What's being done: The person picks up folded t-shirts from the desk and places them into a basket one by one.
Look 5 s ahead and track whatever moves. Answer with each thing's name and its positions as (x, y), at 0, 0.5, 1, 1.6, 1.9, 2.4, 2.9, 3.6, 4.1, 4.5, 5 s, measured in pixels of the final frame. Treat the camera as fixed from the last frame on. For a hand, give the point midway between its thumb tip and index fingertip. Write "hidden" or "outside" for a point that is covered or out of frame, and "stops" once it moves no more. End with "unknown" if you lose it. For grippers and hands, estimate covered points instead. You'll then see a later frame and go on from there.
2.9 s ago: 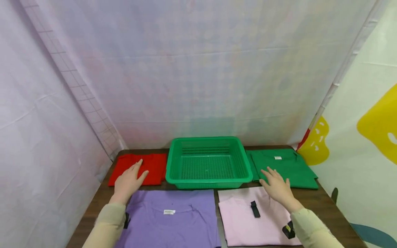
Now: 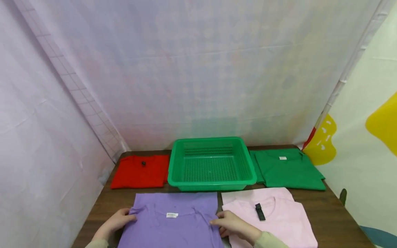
folded purple t-shirt: (171, 226) (171, 226) (171, 226) (171, 226) (171, 227) (169, 228) (168, 228) (165, 228) (164, 223) (171, 214) hidden
left hand: (143, 214) (145, 211) (146, 216) (146, 214) (144, 215) (141, 213) (139, 211) (133, 209) (131, 205) (136, 197) unknown
right hand: (217, 221) (214, 218) (213, 218) (212, 221) (214, 219) (217, 215) (217, 216) (214, 216) (217, 210) (223, 201) unknown

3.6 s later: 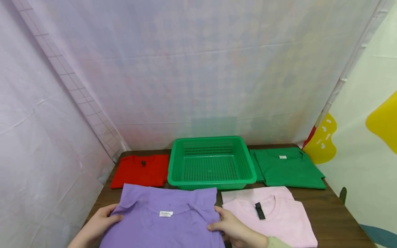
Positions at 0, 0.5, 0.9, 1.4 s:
folded purple t-shirt: (165, 227) (165, 223) (171, 214) hidden
left hand: (133, 209) (131, 205) (136, 197) unknown
right hand: (214, 215) (217, 209) (223, 201) unknown

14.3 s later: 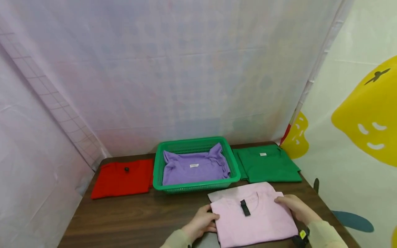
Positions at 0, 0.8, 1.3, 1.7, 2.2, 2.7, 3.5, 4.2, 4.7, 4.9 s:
folded pink t-shirt: (252, 216) (241, 217) (228, 218) (218, 219) (210, 222) (210, 222) (210, 223) (208, 224) stops
left hand: (224, 210) (213, 211) (200, 211) (191, 212) (183, 214) (183, 215) (181, 214) (179, 213) (176, 213) (174, 213)
right hand: (279, 199) (269, 204) unknown

